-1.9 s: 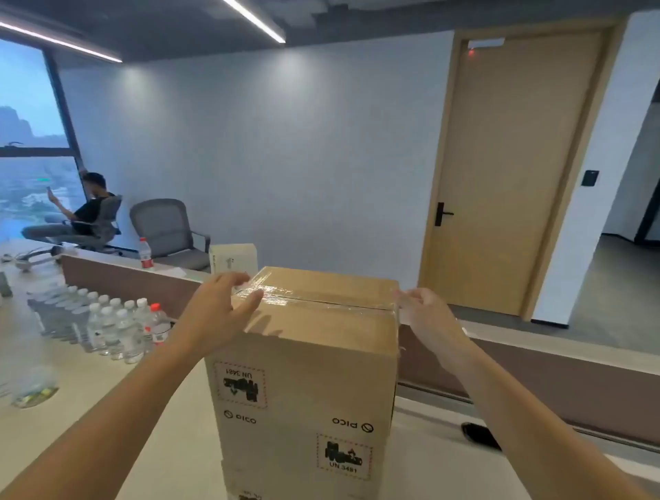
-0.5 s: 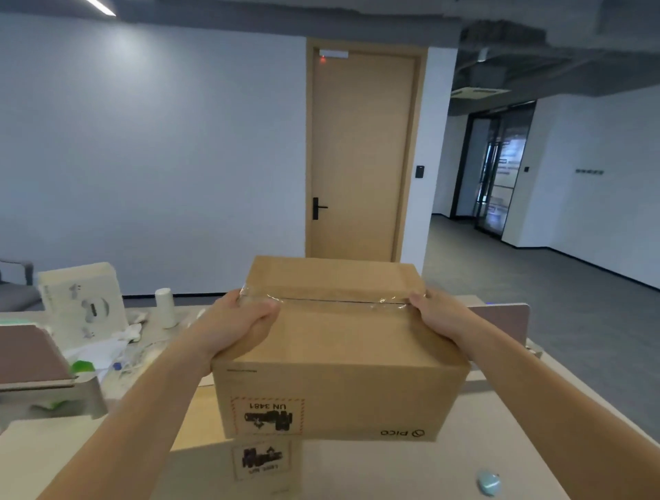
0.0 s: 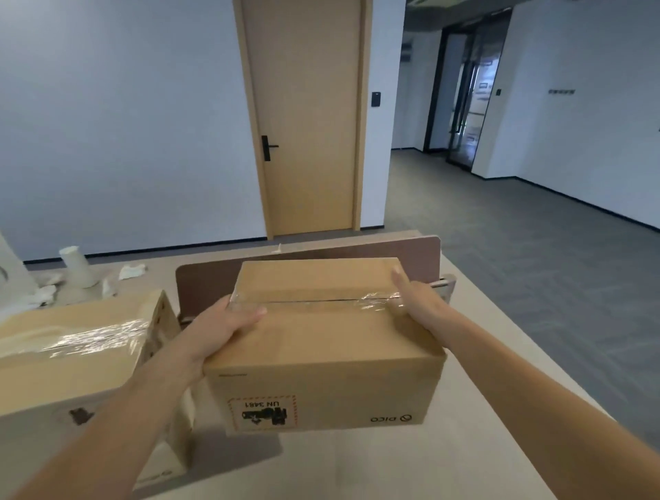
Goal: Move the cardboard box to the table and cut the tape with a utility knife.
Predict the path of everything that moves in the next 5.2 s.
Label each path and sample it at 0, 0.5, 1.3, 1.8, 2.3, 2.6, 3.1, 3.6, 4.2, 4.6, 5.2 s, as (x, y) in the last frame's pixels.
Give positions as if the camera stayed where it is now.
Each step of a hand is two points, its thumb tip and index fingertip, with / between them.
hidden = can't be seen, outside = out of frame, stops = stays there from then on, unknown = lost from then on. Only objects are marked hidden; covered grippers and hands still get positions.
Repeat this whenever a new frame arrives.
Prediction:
small brown PICO cardboard box: (322, 345) (294, 347) (306, 355) (315, 357) (318, 358) stops
small light-blue utility knife: hidden hidden hidden hidden hidden (396, 370) (395, 347) (394, 324) (382, 325) (382, 325) (382, 333)
left hand: (271, 310)/(265, 304) (251, 328)/(242, 318) (276, 356)/(259, 348) (276, 350)/(264, 344) (278, 352)/(264, 347) (277, 353)/(264, 348) (342, 312)/(331, 300) (372, 318)/(353, 311) (373, 317)/(354, 312) (372, 318)/(356, 317) (372, 319)/(355, 310)
right hand: (394, 263)/(399, 287) (353, 282)/(346, 298) (353, 325)/(350, 331) (400, 375)/(404, 389) (393, 402)/(397, 401) (399, 379)/(405, 379) (402, 321)/(413, 330) (387, 325)/(388, 331) (379, 325)/(377, 330) (378, 326)/(378, 330) (380, 329)/(381, 335)

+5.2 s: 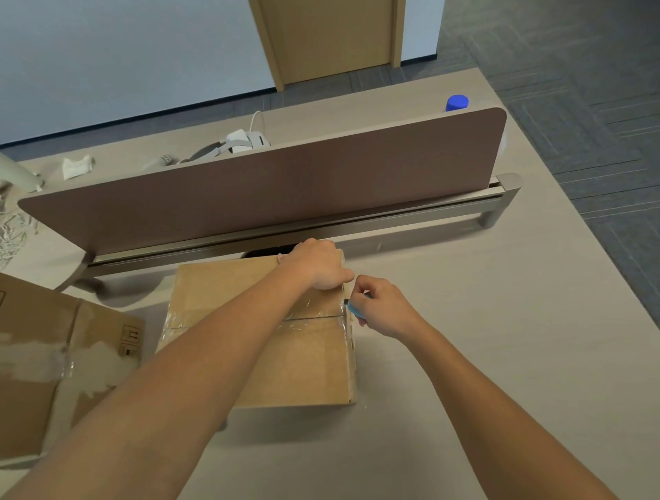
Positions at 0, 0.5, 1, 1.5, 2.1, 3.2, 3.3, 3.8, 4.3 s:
small light-blue utility knife: (355, 308) (356, 313) (357, 318) (354, 323) (364, 325) (366, 339) (363, 337) (360, 315) (361, 310)
left hand: (349, 271)/(330, 248) (348, 272)/(331, 250) (349, 275)/(330, 250) (348, 277)/(330, 240) (349, 286)/(332, 231) (337, 335)/(290, 281) (353, 360)/(294, 300) (347, 366)/(291, 308) (349, 365)/(296, 309)
right hand: (355, 296)/(356, 306) (359, 302)/(359, 310) (356, 312)/(356, 318) (353, 308)/(356, 318) (357, 317)/(356, 323) (359, 351)/(352, 341) (357, 350)/(349, 341) (352, 330)/(347, 315) (352, 327)/(349, 310)

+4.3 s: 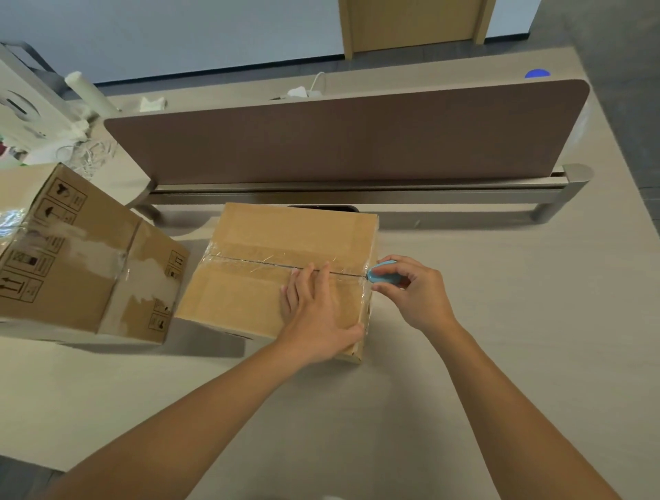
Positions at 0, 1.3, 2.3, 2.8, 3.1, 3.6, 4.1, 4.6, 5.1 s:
small brown PICO cardboard box: (287, 277) (277, 282) (367, 361) (382, 335) (393, 333) stops
small light-blue utility knife: (385, 273) (342, 294) (509, 296) (550, 304) (538, 348) (518, 358) (525, 357) (519, 358) (512, 376)
left hand: (363, 320)/(323, 259) (255, 263)/(229, 242) (416, 266)/(390, 241) (489, 313)/(480, 275) (495, 315)/(504, 319) (485, 305)/(504, 319) (486, 305)/(504, 320) (489, 309)/(508, 320) (492, 310)/(505, 320)
right hand: (373, 287)/(373, 271) (323, 284)/(332, 287) (528, 280)/(503, 293) (566, 288)/(542, 304) (553, 333)/(529, 351) (526, 343)/(510, 345) (534, 343)/(518, 343) (531, 343)/(513, 346) (519, 357)/(502, 363)

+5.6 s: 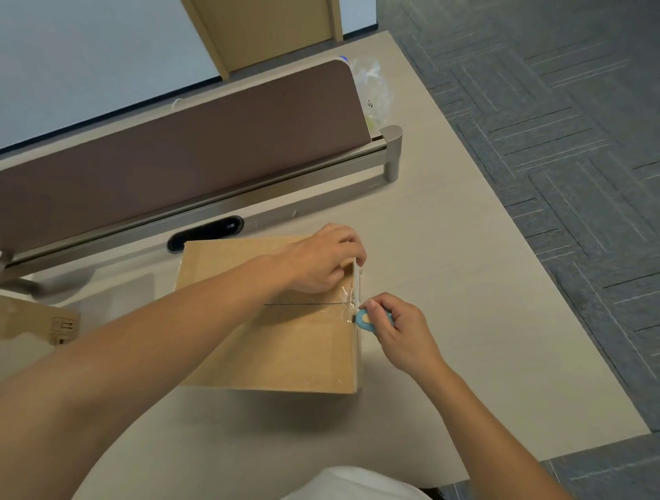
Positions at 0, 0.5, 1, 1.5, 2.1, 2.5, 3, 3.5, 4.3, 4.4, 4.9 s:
small brown PICO cardboard box: (269, 313) (268, 314) (262, 319) (262, 331) (253, 326) (251, 326) (253, 328) (256, 328) (260, 332) stops
small light-blue utility knife: (369, 320) (365, 296) (273, 271) (209, 262) (203, 263) (199, 263) (209, 276) (215, 282) (229, 296) (231, 298) (238, 306)
left hand: (337, 265)/(355, 265) (235, 270)/(232, 252) (178, 316)/(176, 311) (170, 277)/(183, 283) (176, 265)/(188, 271) stops
right hand: (369, 300)/(360, 314) (369, 270)/(362, 288) (267, 259)/(267, 265) (199, 261)/(201, 253) (194, 263)/(195, 251) (196, 266)/(196, 254) (204, 277)/(205, 268) (211, 283)/(213, 275) (228, 299)/(227, 289) (230, 300)/(229, 291) (236, 308)/(237, 301)

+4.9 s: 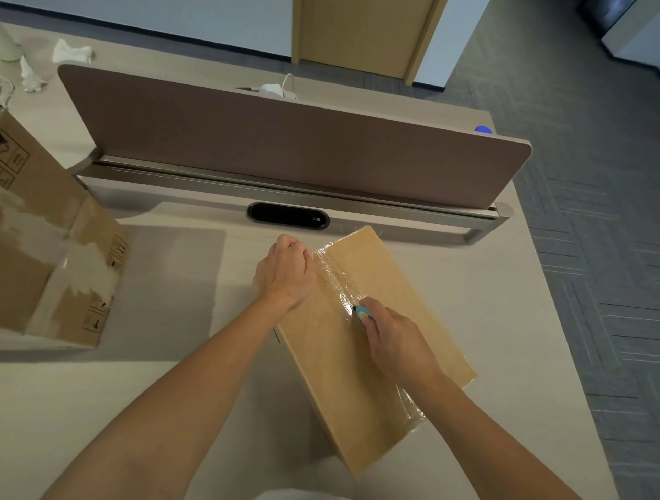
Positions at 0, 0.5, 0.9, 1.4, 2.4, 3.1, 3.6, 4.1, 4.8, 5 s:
small brown PICO cardboard box: (366, 344) (365, 342) (363, 343) (360, 338) (360, 338) (358, 336) stops
small light-blue utility knife: (363, 312) (372, 328) (380, 340) (397, 364) (382, 348) (401, 375) (411, 394) (425, 413) (477, 401) (490, 361)
left hand: (305, 248)/(303, 257) (304, 248)/(303, 257) (314, 249)/(307, 258) (320, 251)/(309, 241) (337, 290)/(340, 279) (335, 290)/(341, 278) (335, 290)/(341, 277) (335, 289)/(342, 276) (336, 292)/(341, 278) (338, 295)/(334, 268)
right hand: (365, 315)/(359, 306) (374, 329)/(368, 320) (382, 343)/(377, 333) (400, 369)/(394, 356) (388, 347)/(383, 343) (405, 376)/(400, 370) (420, 398)/(412, 390) (435, 419)/(426, 413) (477, 400)/(466, 392) (489, 358)/(484, 358)

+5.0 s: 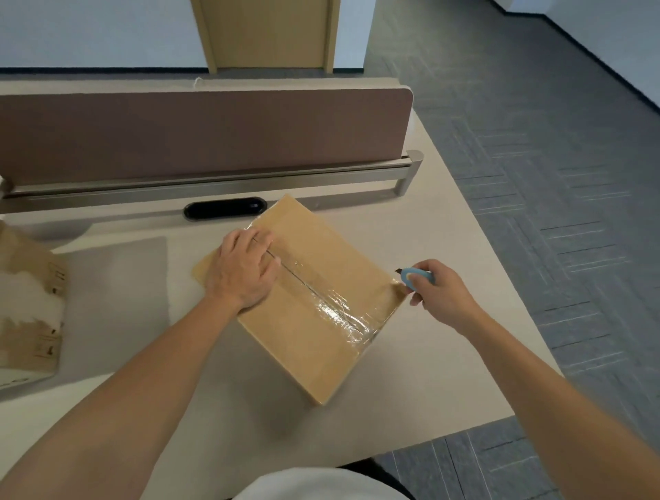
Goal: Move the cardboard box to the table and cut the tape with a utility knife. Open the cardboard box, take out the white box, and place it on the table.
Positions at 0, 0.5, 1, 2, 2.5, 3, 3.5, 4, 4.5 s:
small brown PICO cardboard box: (302, 295) (296, 301) (299, 301) (298, 304) (296, 307) (302, 298) (302, 301) (296, 297) (289, 305)
small light-blue utility knife: (415, 276) (389, 254) (371, 253) hidden hidden hidden hidden (381, 250) hidden
left hand: (275, 258)/(268, 237) (260, 279)/(238, 265) (252, 273)/(218, 258) (211, 251)/(216, 264) (212, 206)/(217, 229) (272, 223)/(264, 219) (277, 237)/(271, 221) (260, 246)/(251, 224) (237, 273)/(231, 291)
right hand: (413, 274)/(409, 276) (387, 250)/(393, 255) (372, 260)/(375, 255) (382, 270)/(391, 286) (398, 237)/(391, 255) (383, 214)/(367, 224) (330, 238)/(336, 235) (313, 236)/(323, 230) (314, 292)/(336, 305)

